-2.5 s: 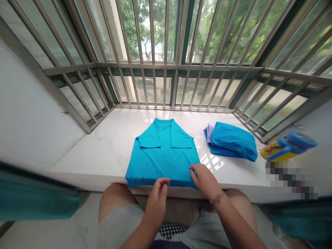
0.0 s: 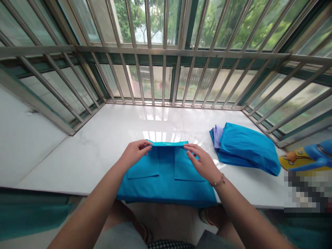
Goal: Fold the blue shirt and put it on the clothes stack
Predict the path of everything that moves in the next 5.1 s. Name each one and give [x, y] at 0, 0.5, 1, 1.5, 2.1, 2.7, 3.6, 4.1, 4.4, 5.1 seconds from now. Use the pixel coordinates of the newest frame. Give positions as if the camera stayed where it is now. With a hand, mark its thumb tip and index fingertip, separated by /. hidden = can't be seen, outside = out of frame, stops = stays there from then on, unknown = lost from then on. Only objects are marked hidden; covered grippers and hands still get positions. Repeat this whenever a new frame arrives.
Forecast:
turquoise T-shirt with white print: [167, 173] [166, 176] [166, 178] [166, 178] [166, 178] [166, 177] [166, 178] [167, 172] [169, 182] [169, 182]
left hand: [151, 147]/[152, 145] [143, 177]/[146, 169] [141, 178]/[141, 179] [138, 178]/[142, 179] [147, 184]/[150, 176] [153, 177]/[154, 178] [147, 157]/[147, 151] [147, 141]/[145, 139] [138, 158]/[139, 157] [134, 162]/[138, 157]
right hand: [188, 153]/[182, 148] [185, 191]/[179, 185] [180, 185]/[176, 176] [181, 184]/[177, 177] [180, 182]/[178, 176] [180, 178]/[177, 175] [188, 158]/[188, 152] [191, 142]/[191, 141] [199, 163]/[196, 162] [208, 172]/[209, 166]

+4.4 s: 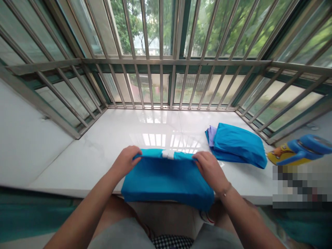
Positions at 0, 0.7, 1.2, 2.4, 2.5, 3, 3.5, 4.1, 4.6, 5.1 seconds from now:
turquoise T-shirt with white print: [168, 177] [168, 177] [167, 177] [168, 175] [169, 170] [171, 168] [172, 171] [173, 168] [175, 168] [176, 169]
left hand: [140, 156]/[141, 156] [136, 160]/[140, 156] [133, 159]/[132, 158] [142, 152]/[138, 151] [143, 145]/[139, 145] [132, 178]/[137, 175] [135, 169]/[137, 160] [141, 155]/[139, 155] [136, 180]/[140, 180] [147, 166]/[149, 156]
right hand: [195, 159]/[191, 159] [203, 167]/[204, 162] [204, 156]/[203, 155] [198, 152]/[198, 151] [198, 145]/[198, 144] [213, 178]/[207, 176] [205, 174]/[210, 168] [200, 163]/[198, 161] [216, 179]/[206, 173] [207, 160]/[212, 160]

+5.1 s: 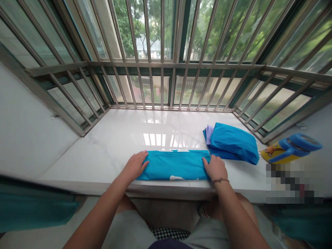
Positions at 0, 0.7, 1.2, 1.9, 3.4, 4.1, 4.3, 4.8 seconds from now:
turquoise T-shirt with white print: [175, 165] [170, 163] [157, 164] [156, 165] [247, 125] [237, 136] [230, 133] [229, 138]
left hand: [148, 162]/[149, 154] [146, 159]/[153, 160] [143, 170]/[145, 172] [142, 169]/[144, 166] [130, 161]/[131, 160] stops
right hand: [204, 157]/[209, 158] [181, 146]/[182, 144] [139, 155]/[142, 158] [142, 192]/[143, 167] [235, 126]/[235, 121] [212, 137]/[211, 136] [232, 118]/[230, 117] [224, 129]/[230, 128]

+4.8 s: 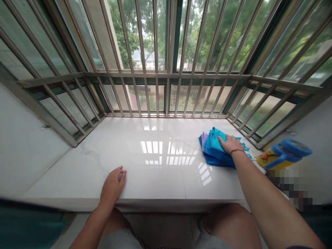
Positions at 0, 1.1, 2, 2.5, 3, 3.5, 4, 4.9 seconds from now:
left hand: [125, 172]/[124, 172] [131, 163]/[125, 156] [130, 162]/[124, 157] [130, 162]/[124, 157] [129, 163]/[124, 158] [128, 173]/[124, 166] [130, 179]/[127, 169] [129, 179]/[127, 171]
right hand: [219, 136]/[225, 134] [219, 136]/[226, 134] [215, 142]/[222, 138] [199, 172]/[202, 164] [202, 171]/[203, 165] stops

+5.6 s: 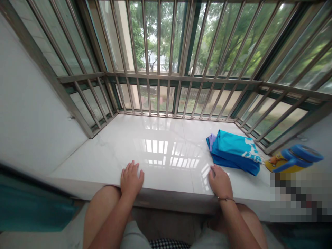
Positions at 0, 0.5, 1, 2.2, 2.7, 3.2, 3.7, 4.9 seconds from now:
left hand: [139, 170]/[138, 164] [140, 171]/[138, 164] [140, 171]/[138, 164] [140, 171]/[139, 165] [140, 171]/[139, 165] [146, 168]/[141, 160] [150, 162]/[143, 155] [150, 160]/[143, 153]
right hand: [211, 171]/[210, 167] [211, 170]/[210, 167] [211, 171]/[210, 167] [211, 171]/[210, 168] [211, 171]/[210, 168] [211, 171]/[210, 167] [212, 171]/[211, 168] [228, 145]/[227, 146]

